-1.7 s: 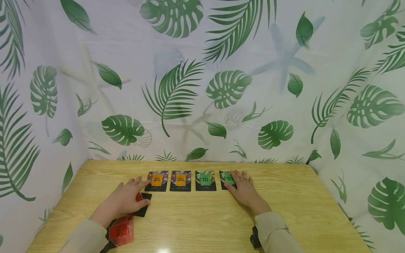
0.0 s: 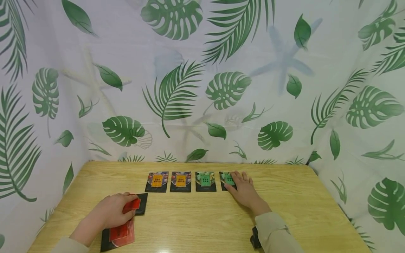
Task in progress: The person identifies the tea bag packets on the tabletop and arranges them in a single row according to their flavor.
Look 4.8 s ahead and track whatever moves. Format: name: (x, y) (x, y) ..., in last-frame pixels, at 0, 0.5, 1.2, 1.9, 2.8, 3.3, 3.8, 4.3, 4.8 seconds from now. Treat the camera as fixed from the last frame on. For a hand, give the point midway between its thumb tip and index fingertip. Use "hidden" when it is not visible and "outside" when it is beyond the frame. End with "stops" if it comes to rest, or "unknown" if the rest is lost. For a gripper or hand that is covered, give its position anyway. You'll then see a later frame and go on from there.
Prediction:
red and black tea bag packet: (132, 204) (128, 204) (124, 203) (121, 201) (120, 202) (119, 200) (119, 199) (119, 196) (121, 194)
left hand: (149, 199) (146, 197) (138, 197) (133, 193) (139, 192) (140, 192) (140, 193) (141, 190) (141, 188)

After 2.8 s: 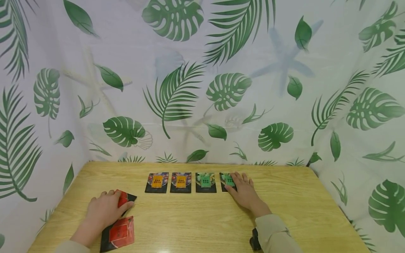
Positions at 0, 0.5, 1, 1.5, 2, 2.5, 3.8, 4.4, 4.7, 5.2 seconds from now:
red and black tea bag packet: (120, 202) (119, 201) (119, 199) (119, 197) (121, 195) (124, 192) (127, 187) (126, 185) (128, 186) (132, 184)
left hand: (139, 193) (140, 192) (140, 193) (141, 191) (142, 189) (144, 185) (146, 181) (144, 181) (147, 181) (149, 180)

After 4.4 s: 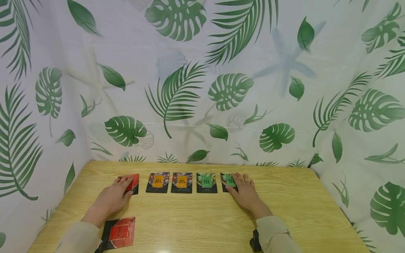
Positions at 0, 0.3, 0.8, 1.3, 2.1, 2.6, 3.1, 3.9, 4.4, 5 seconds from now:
red and black tea bag packet: (118, 233) (118, 233) (118, 233) (118, 233) (118, 233) (118, 233) (118, 234) (119, 232) (121, 232) (114, 226)
left hand: (145, 180) (148, 181) (150, 179) (151, 179) (148, 185) (145, 204) (142, 216) (141, 218) (141, 218) (136, 214)

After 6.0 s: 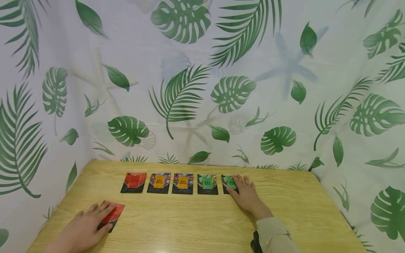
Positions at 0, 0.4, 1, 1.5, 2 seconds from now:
red and black tea bag packet: (109, 216) (106, 210) (104, 205) (105, 196) (107, 191)
left hand: (129, 207) (128, 201) (125, 196) (124, 188) (127, 184)

